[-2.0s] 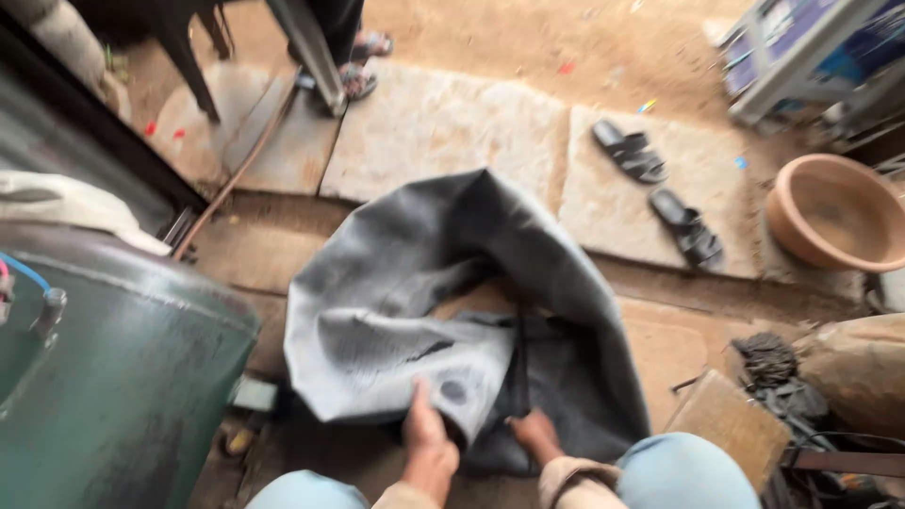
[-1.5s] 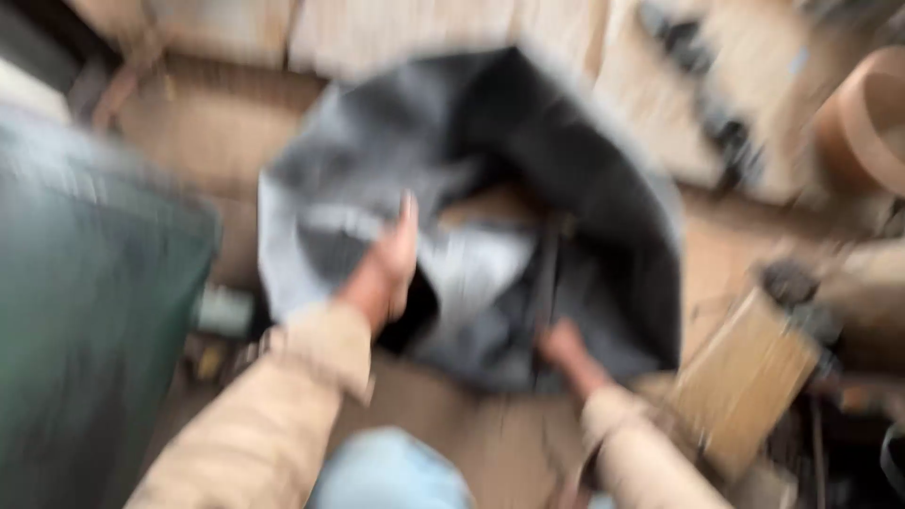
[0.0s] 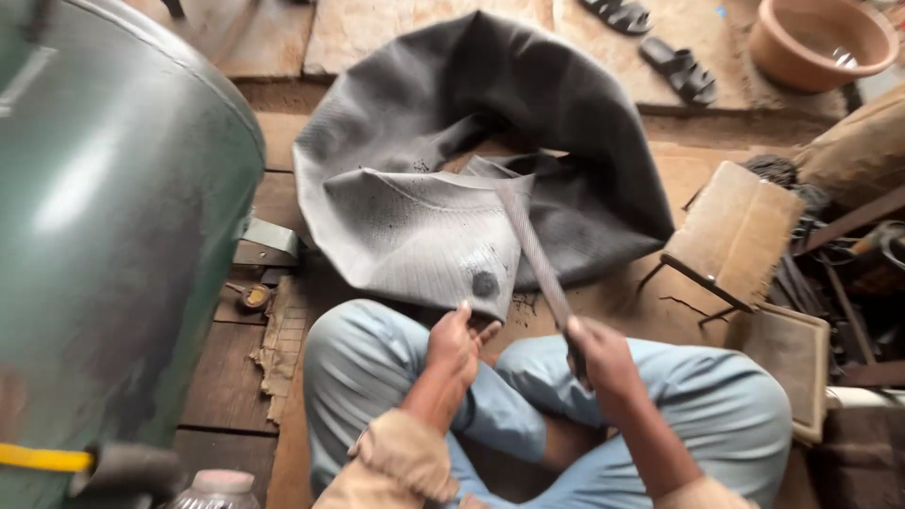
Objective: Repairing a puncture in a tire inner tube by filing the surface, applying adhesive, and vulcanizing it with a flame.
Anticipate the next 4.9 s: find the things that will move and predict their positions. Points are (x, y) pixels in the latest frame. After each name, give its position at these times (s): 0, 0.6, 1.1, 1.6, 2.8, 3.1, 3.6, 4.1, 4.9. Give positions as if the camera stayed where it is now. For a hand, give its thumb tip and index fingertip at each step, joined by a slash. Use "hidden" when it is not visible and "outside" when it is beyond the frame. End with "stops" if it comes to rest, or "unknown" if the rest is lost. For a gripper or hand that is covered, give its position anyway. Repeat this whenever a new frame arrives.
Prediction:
grey rubber inner tube: (460, 191) (472, 167) (466, 175) (462, 183) (464, 181) (459, 184) (463, 192) stops
long flat metal file: (540, 276) (529, 291) (530, 307) (483, 246) (489, 278) (523, 321) (492, 253) (477, 264) (499, 254)
left hand: (465, 301)/(478, 303) (494, 294)/(497, 281) (492, 303)/(493, 293) (494, 312)/(497, 303) (494, 317)/(497, 309) (486, 314)/(487, 306) (491, 322)/(494, 312) (489, 326)/(491, 321) (492, 320)/(494, 311)
right hand: (574, 320)/(570, 346) (554, 329)/(541, 339) (563, 355)/(561, 336) (510, 293)/(512, 273) (520, 321)/(521, 300) (559, 366)/(556, 344) (517, 299)/(520, 279) (504, 306)/(504, 285) (522, 301)/(527, 279)

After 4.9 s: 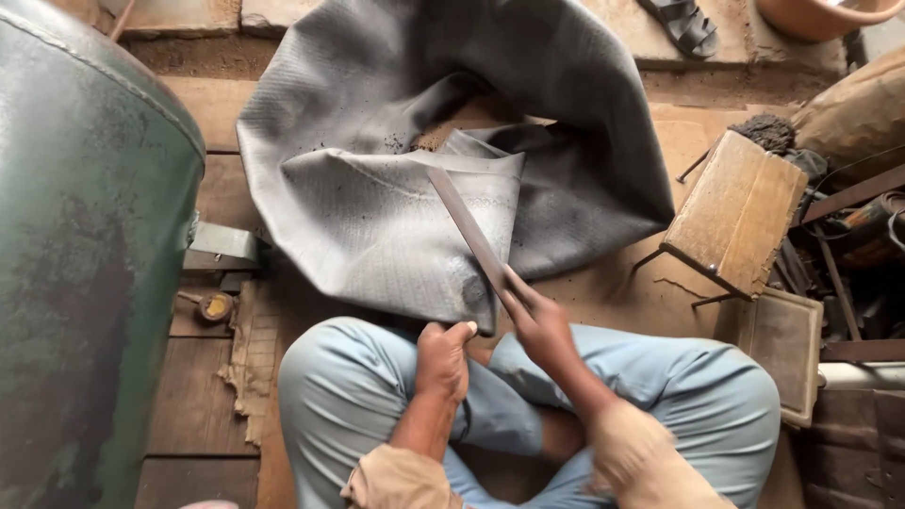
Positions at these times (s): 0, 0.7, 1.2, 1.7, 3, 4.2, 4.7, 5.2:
long flat metal file: (478, 247) (488, 273) (466, 231) (492, 304) (493, 302) (517, 359) (531, 338) (486, 264)
left hand: (472, 324)/(474, 313) (471, 323)/(471, 309) (474, 326)/(476, 318) (475, 324)/(476, 328) (474, 335)/(476, 335) (474, 334)/(477, 338) (470, 326)/(472, 326) (471, 328)/(474, 324)
right hand: (507, 303)/(510, 275) (519, 324)/(522, 295) (494, 294)/(499, 270) (519, 359)/(520, 328) (523, 358)/(524, 328) (553, 407)/(550, 376) (566, 388)/(563, 363) (515, 317)/(518, 289)

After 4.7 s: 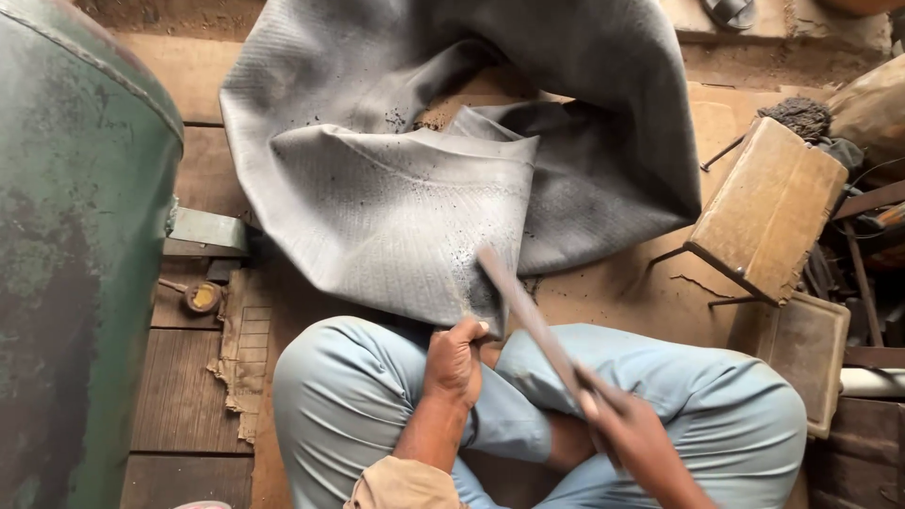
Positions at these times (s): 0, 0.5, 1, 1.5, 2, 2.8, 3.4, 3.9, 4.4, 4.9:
long flat metal file: (543, 339) (499, 261) (467, 253) (510, 337) (543, 374) (509, 335) (527, 371) (535, 343) (488, 266) (467, 250)
right hand: (580, 395)/(576, 367) (529, 320)/(531, 289) (500, 313)/(503, 280) (550, 406)/(541, 370) (584, 436)/(576, 402) (542, 395)/(539, 359) (565, 421)/(556, 381) (572, 408)/(568, 374) (518, 331)/(518, 301) (511, 314)/(508, 290)

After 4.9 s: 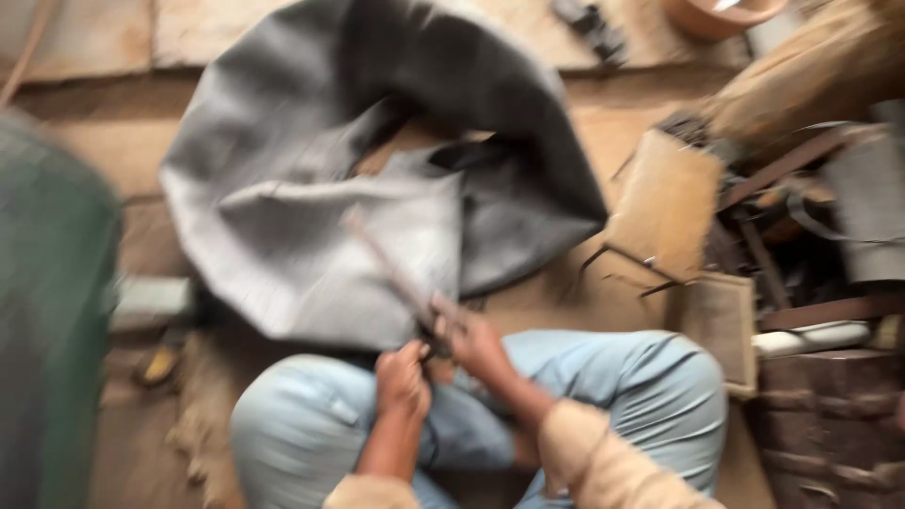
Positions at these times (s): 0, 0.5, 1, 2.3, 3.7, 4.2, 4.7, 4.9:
grey rubber inner tube: (379, 195) (380, 191) (367, 192) (370, 197) (376, 194) (368, 180) (386, 182) (391, 178)
long flat metal file: (399, 276) (445, 335) (481, 382) (481, 379) (471, 371) (465, 282) stops
left hand: (418, 347)/(423, 354) (426, 350)/(428, 351) (421, 352)/(421, 343) (426, 354)/(428, 349) (430, 357)/(431, 348) (419, 348)/(422, 330) (395, 319)/(407, 313) (391, 318)/(404, 310)
right hand: (446, 329)/(443, 307) (481, 383)/(477, 351) (518, 415)/(508, 387) (523, 420)/(515, 391) (508, 415)/(505, 387) (487, 326)/(495, 300) (488, 333)/(490, 338) (486, 334)/(492, 341)

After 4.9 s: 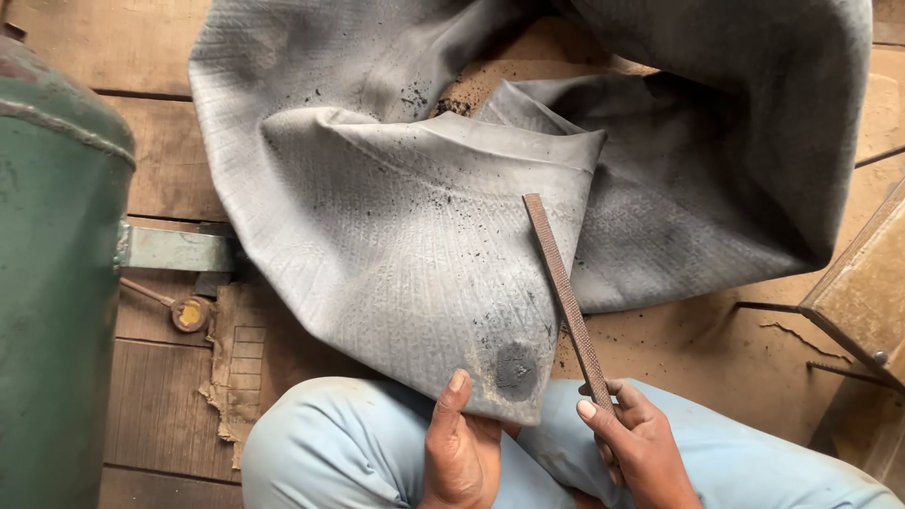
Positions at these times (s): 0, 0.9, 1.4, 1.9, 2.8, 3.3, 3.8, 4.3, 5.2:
grey rubber inner tube: (492, 147) (476, 222) (462, 207) (447, 202) (463, 201) (463, 198) (460, 201) (475, 211) (468, 193)
long flat metal file: (570, 311) (566, 389) (513, 383) (571, 474) (480, 302) (528, 407) (572, 475) (555, 417) (546, 440)
left hand: (456, 379)/(475, 344) (509, 432)/(514, 425) (502, 413)/(510, 407) (504, 421)/(504, 408) (502, 412)/(507, 403) (506, 425)/(510, 414) (501, 428)/(503, 409) (503, 428)/(505, 418) (503, 413)/(505, 412)
right hand: (582, 399)/(584, 396) (605, 480)/(591, 442) (546, 465)/(552, 413) outside (523, 393)/(533, 348) (563, 505)/(570, 449) outside (584, 487)/(588, 434) outside/(577, 470)

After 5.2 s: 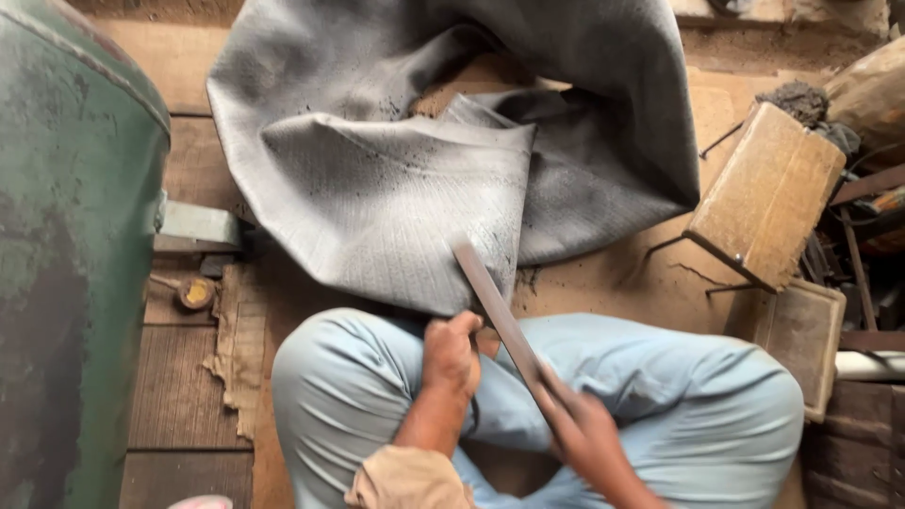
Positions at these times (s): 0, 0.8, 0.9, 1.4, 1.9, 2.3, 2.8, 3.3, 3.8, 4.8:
long flat metal file: (512, 335) (467, 239) (474, 225) (482, 279) (534, 368) (487, 246) (461, 230) (507, 321) (538, 373) (466, 231)
right hand: (543, 392)/(538, 357) (494, 296)/(494, 269) (502, 281)/(503, 253) (511, 338)/(510, 306) (568, 429)/(562, 395) (521, 309)/(523, 279) (496, 291)/(498, 266) (537, 375)/(536, 341) (574, 410)/(566, 378) (499, 287)/(500, 261)

